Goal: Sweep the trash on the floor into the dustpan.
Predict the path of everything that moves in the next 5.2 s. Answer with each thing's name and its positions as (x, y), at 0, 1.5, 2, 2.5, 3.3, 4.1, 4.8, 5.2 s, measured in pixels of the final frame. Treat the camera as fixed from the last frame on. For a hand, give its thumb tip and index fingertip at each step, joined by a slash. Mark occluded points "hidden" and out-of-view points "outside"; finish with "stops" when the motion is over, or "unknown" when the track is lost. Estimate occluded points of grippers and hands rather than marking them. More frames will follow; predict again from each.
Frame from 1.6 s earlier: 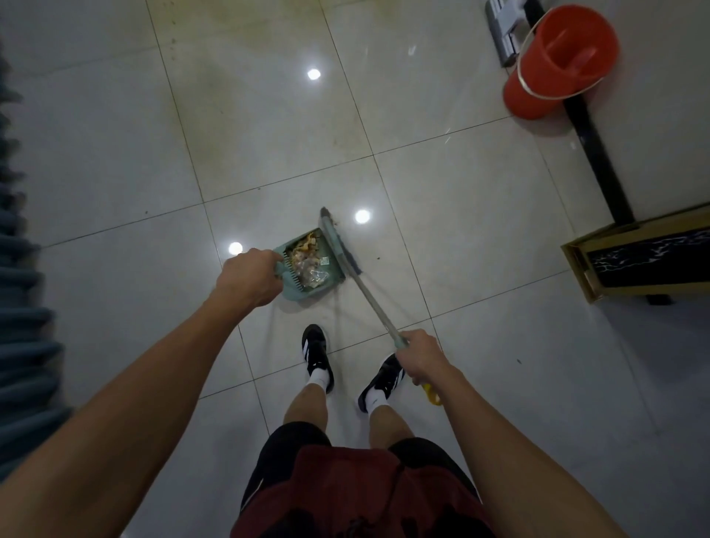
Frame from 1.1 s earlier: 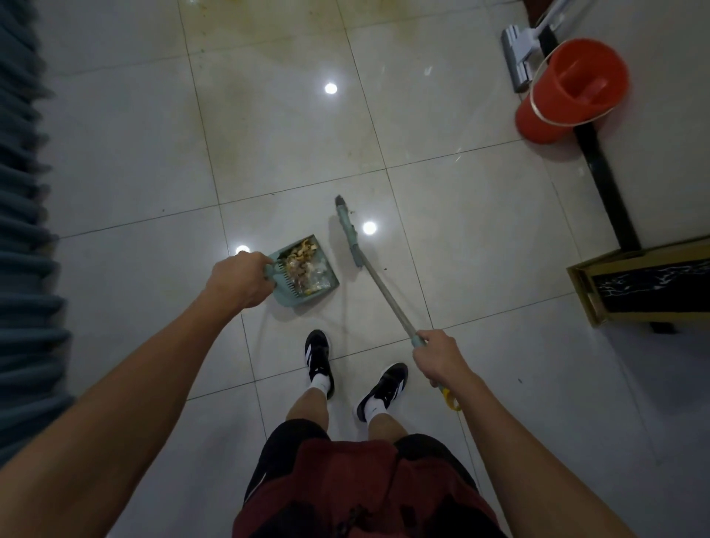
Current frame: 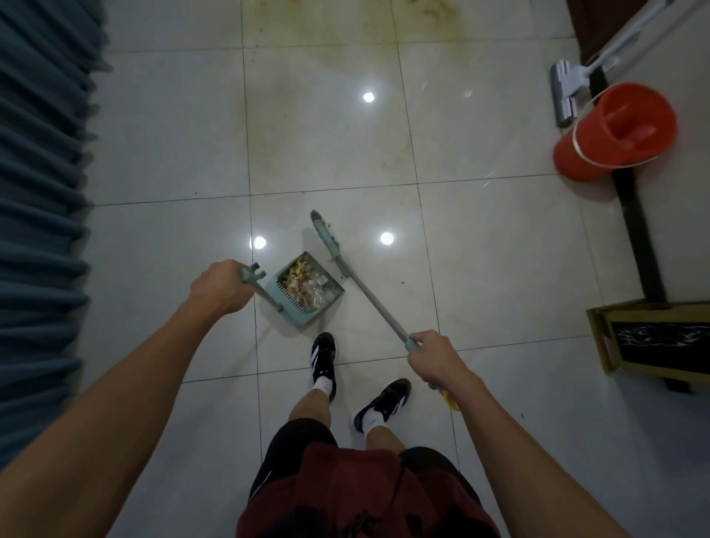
green long-handled dustpan: (306, 289) (279, 307) (267, 297) (268, 313) (265, 305) (259, 313) (269, 298) (247, 300)
green broom with yellow tip: (364, 288) (351, 296) (321, 304) (338, 296) (321, 321) (356, 301) (377, 285) (349, 264)
left hand: (246, 283)/(249, 284) (226, 314)/(233, 307) (230, 306)/(238, 295) (222, 321)/(229, 311) (237, 324)/(240, 314) (211, 339)/(221, 325) (210, 333)/(218, 315) (198, 331)/(206, 314)
right hand: (415, 352)/(410, 337) (405, 359)/(398, 340) (380, 361)/(379, 348) (395, 365)/(389, 346) (385, 388)/(380, 368) (407, 376)/(403, 352) (424, 350)/(419, 331) (399, 319)/(398, 311)

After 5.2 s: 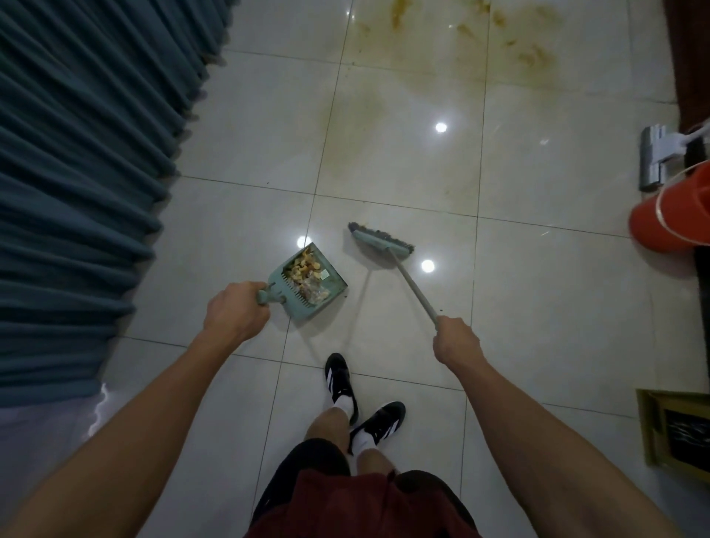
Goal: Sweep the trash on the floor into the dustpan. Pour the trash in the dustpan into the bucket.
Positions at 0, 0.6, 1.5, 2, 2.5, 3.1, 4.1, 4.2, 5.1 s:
green long-handled dustpan: (307, 283) (295, 296) (282, 311) (277, 320) (265, 331) (260, 331) (324, 298) (346, 292) (612, 235)
green broom with yellow tip: (405, 274) (374, 305) (345, 319) (322, 320) (341, 315) (320, 328) (412, 303) (431, 304) (683, 305)
left hand: (261, 299)/(269, 287) (247, 309)/(259, 300) (251, 319)/(257, 307) (239, 323)/(245, 317) (217, 338)/(224, 333) (227, 348)/(233, 333) (261, 312)/(271, 319) (280, 303)/(291, 305) (547, 208)/(556, 208)
right hand: (443, 338)/(442, 331) (410, 369)/(412, 359) (390, 372)/(387, 369) (381, 372)/(377, 362) (395, 378)/(390, 372) (371, 379)/(371, 369) (446, 378)/(438, 367) (461, 384)/(453, 371) (674, 385)/(663, 382)

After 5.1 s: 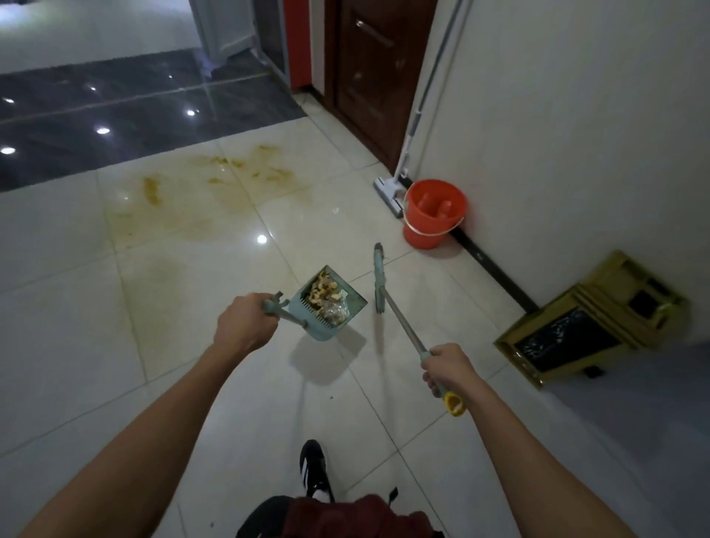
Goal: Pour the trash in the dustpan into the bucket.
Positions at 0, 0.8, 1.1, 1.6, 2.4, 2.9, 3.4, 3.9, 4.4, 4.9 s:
green long-handled dustpan: (326, 303) (430, 210) (451, 178) (466, 111) (474, 97) (475, 105) (474, 105) (476, 110) stops
green broom with yellow tip: (398, 314) (477, 254) (494, 228) (498, 191) (507, 169) (506, 171) stops
left hand: (272, 314)/(282, 308) (391, 195)/(397, 195) (416, 151)/(417, 151) (431, 106)/(438, 104) (448, 97)/(453, 96) (454, 108)/(457, 109) (453, 118)/(457, 121) (458, 131)/(462, 132) (467, 136)/(468, 139) (477, 144)/(480, 144)
right hand: (430, 368)/(424, 371) (490, 274)/(489, 276) (509, 244)/(506, 245) (514, 199)/(509, 198) (520, 174)/(520, 172) (516, 179)/(515, 180) (511, 188)/(512, 192) (506, 194)/(508, 197) (507, 193)/(507, 198) (511, 192)/(510, 197)

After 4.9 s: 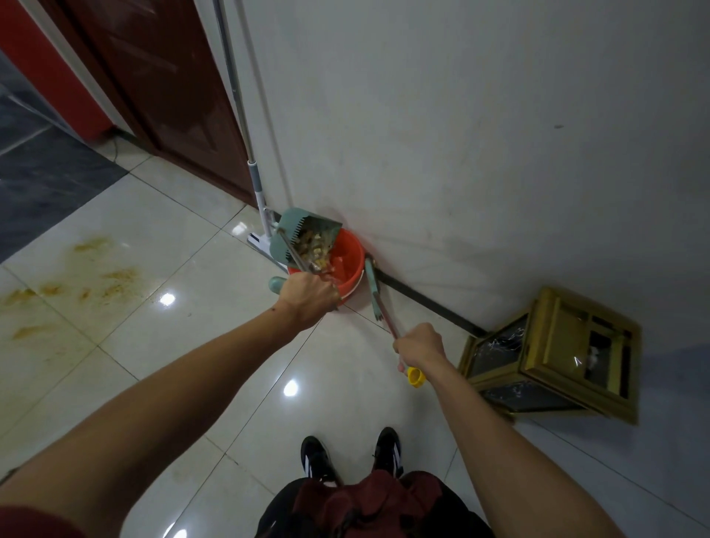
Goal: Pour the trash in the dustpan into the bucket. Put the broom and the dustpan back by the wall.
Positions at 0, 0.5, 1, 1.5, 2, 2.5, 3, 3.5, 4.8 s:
green long-handled dustpan: (305, 241) (307, 235) (311, 238) (320, 237) (316, 237) (318, 252) (268, 274) (246, 376) (364, 422)
green broom with yellow tip: (385, 314) (388, 314) (388, 317) (387, 319) (387, 320) (385, 324) (365, 336) (378, 373) (394, 427)
left hand: (325, 294)/(330, 286) (326, 299)/(323, 292) (324, 317)/(317, 316) (325, 314)/(322, 316) (320, 317)/(316, 319) (318, 308)/(319, 305) (229, 306)/(239, 295) (196, 423)/(207, 407) (350, 454)/(353, 440)
right hand: (403, 348)/(404, 345) (402, 348)/(403, 347) (402, 348)/(404, 347) (404, 353)/(404, 353) (403, 355)/(405, 352) (402, 358)/(403, 357) (382, 369)/(386, 368) (394, 400)/(395, 395) (421, 459)/(420, 456)

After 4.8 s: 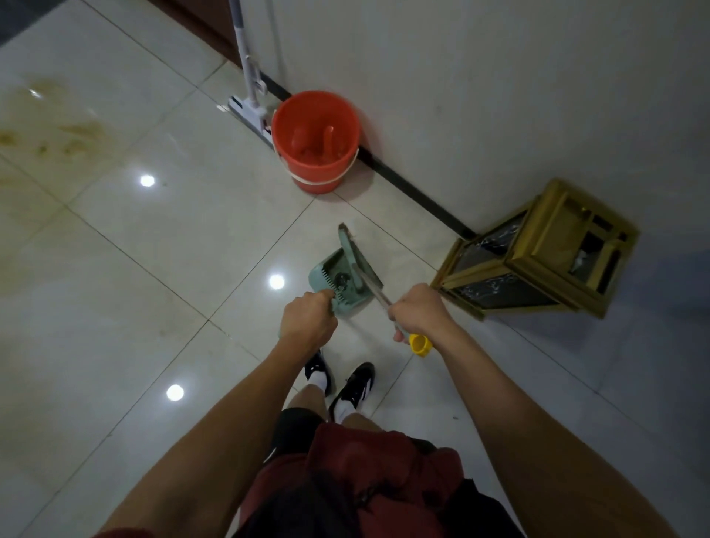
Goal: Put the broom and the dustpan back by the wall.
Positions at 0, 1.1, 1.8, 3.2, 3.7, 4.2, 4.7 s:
green long-handled dustpan: (342, 283) (347, 281) (348, 279) (379, 266) (392, 217) (398, 214) (390, 213)
green broom with yellow tip: (372, 285) (381, 305) (380, 312) (379, 224) (417, 156) (426, 139) (426, 134)
left hand: (325, 309)/(329, 298) (372, 333)/(381, 295) (362, 334)/(384, 309) (399, 215)/(386, 225) (454, 138)/(438, 150) (456, 128)/(449, 128) (438, 129)/(429, 126)
right hand: (395, 315)/(395, 314) (402, 328)/(400, 331) (404, 315)/(399, 327) (458, 251)/(447, 254) (499, 197)/(489, 203) (504, 189)/(492, 192) (472, 209)/(462, 212)

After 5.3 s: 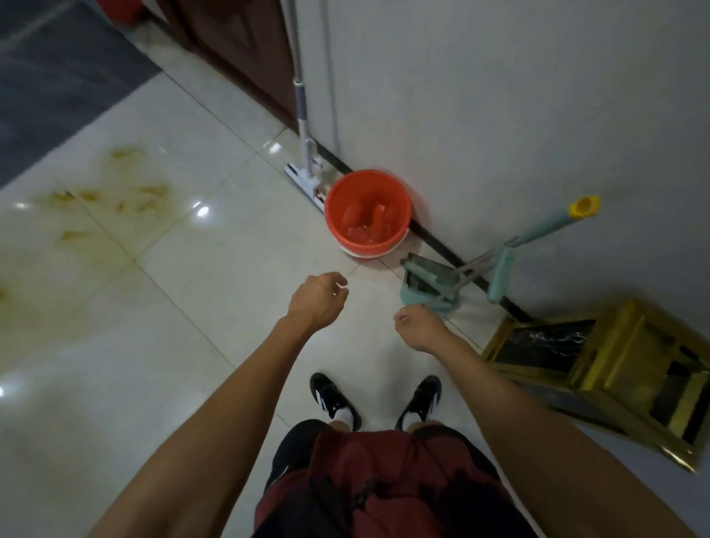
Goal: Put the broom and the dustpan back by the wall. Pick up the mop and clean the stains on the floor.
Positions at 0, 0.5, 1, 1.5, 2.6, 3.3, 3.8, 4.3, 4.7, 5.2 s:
white sponge mop with metal pole: (301, 100) (301, 100) (301, 100) (301, 100) (343, 58) (314, 213) (284, 283) (290, 289) (284, 278) (221, 260)
left hand: (344, 286)/(344, 282) (233, 226)/(236, 223) (223, 102)/(225, 105) (236, 32)/(243, 33) (263, 37)/(271, 45) (235, 147)/(241, 156) (246, 219)/(247, 224) (275, 256)/(275, 260) (269, 252)/(267, 250) (196, 233)/(193, 235)
right hand: (400, 324)/(393, 323) (317, 225)/(312, 235) (304, 100)/(304, 112) (287, 16)/(283, 22) (271, 1)/(260, 4) unknown

